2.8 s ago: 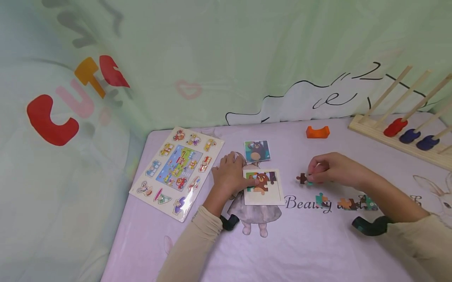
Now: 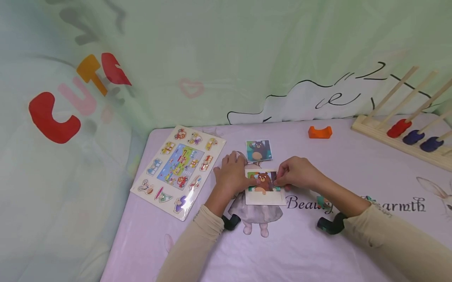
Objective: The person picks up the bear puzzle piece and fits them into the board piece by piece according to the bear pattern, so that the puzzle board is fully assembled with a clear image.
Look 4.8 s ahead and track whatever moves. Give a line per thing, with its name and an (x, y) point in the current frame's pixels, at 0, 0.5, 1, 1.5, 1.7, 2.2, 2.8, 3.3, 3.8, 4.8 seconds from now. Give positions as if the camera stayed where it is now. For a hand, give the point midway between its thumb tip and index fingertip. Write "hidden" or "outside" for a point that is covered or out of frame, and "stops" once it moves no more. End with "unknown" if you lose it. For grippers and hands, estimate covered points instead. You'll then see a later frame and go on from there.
left hand: (262, 170) (269, 180) (271, 183) (271, 183) (271, 182) (271, 181) (272, 181) (273, 182) (273, 182) (260, 175)

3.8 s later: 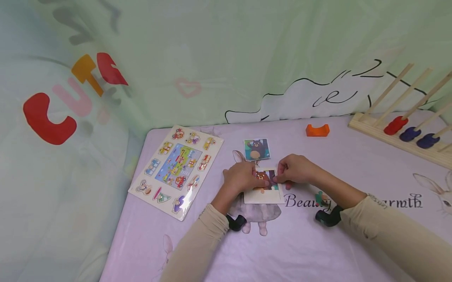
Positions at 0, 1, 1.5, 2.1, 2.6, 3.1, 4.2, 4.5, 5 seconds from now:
teal corner puzzle piece: (321, 199) (321, 199) (321, 199) (321, 199) (321, 197) (321, 198) (320, 195) (314, 194) (297, 190)
left hand: (272, 181) (258, 174) stops
right hand: (287, 179) (288, 177) (298, 177) (322, 190) (328, 197) (328, 198) (328, 194) (323, 191) (306, 185)

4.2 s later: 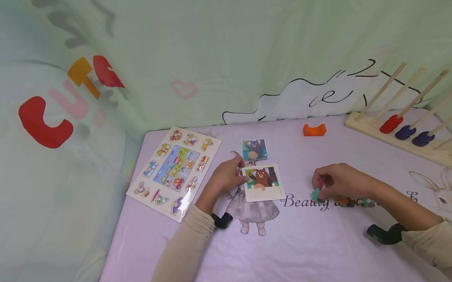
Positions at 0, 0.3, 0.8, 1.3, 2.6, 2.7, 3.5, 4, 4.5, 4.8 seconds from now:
teal corner puzzle piece: (317, 194) (311, 194) (295, 189) (278, 188) (256, 189) stops
right hand: (326, 193) (320, 190) (304, 185) (287, 182) (267, 184) (267, 185) (264, 186) (264, 187) (266, 186) (269, 185)

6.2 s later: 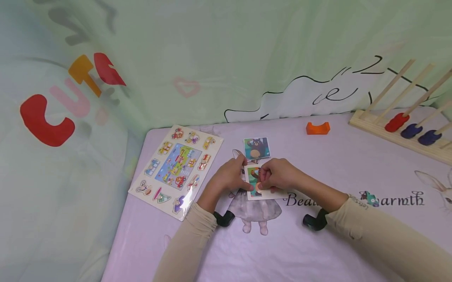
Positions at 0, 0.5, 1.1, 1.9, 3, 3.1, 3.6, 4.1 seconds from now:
right hand: (271, 185) (271, 184) (271, 184) (286, 179) (339, 192) (343, 193) (351, 198) (352, 200)

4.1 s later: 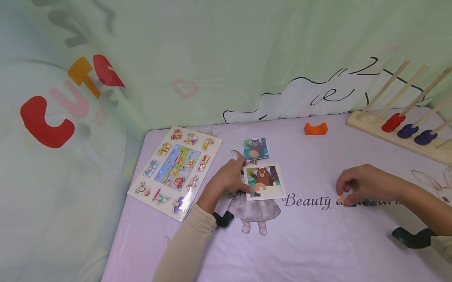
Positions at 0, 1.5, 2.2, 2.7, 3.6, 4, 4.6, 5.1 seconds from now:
tan and brown bear-belly puzzle piece: (345, 199) (322, 192) (296, 190) (277, 189) (264, 189) stops
right hand: (350, 199) (328, 190) (305, 188) (290, 187) (278, 189) (278, 189) (281, 189) (284, 185)

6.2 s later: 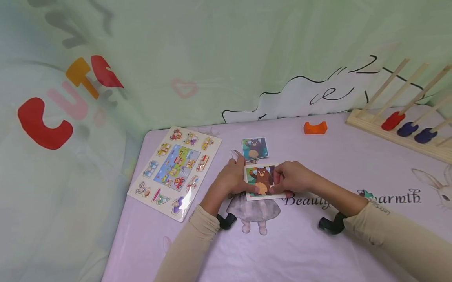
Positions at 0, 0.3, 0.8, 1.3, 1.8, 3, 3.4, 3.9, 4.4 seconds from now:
right hand: (284, 188) (284, 188) (283, 188) (284, 189) (283, 190) (283, 186) (283, 186) (287, 185) (315, 182)

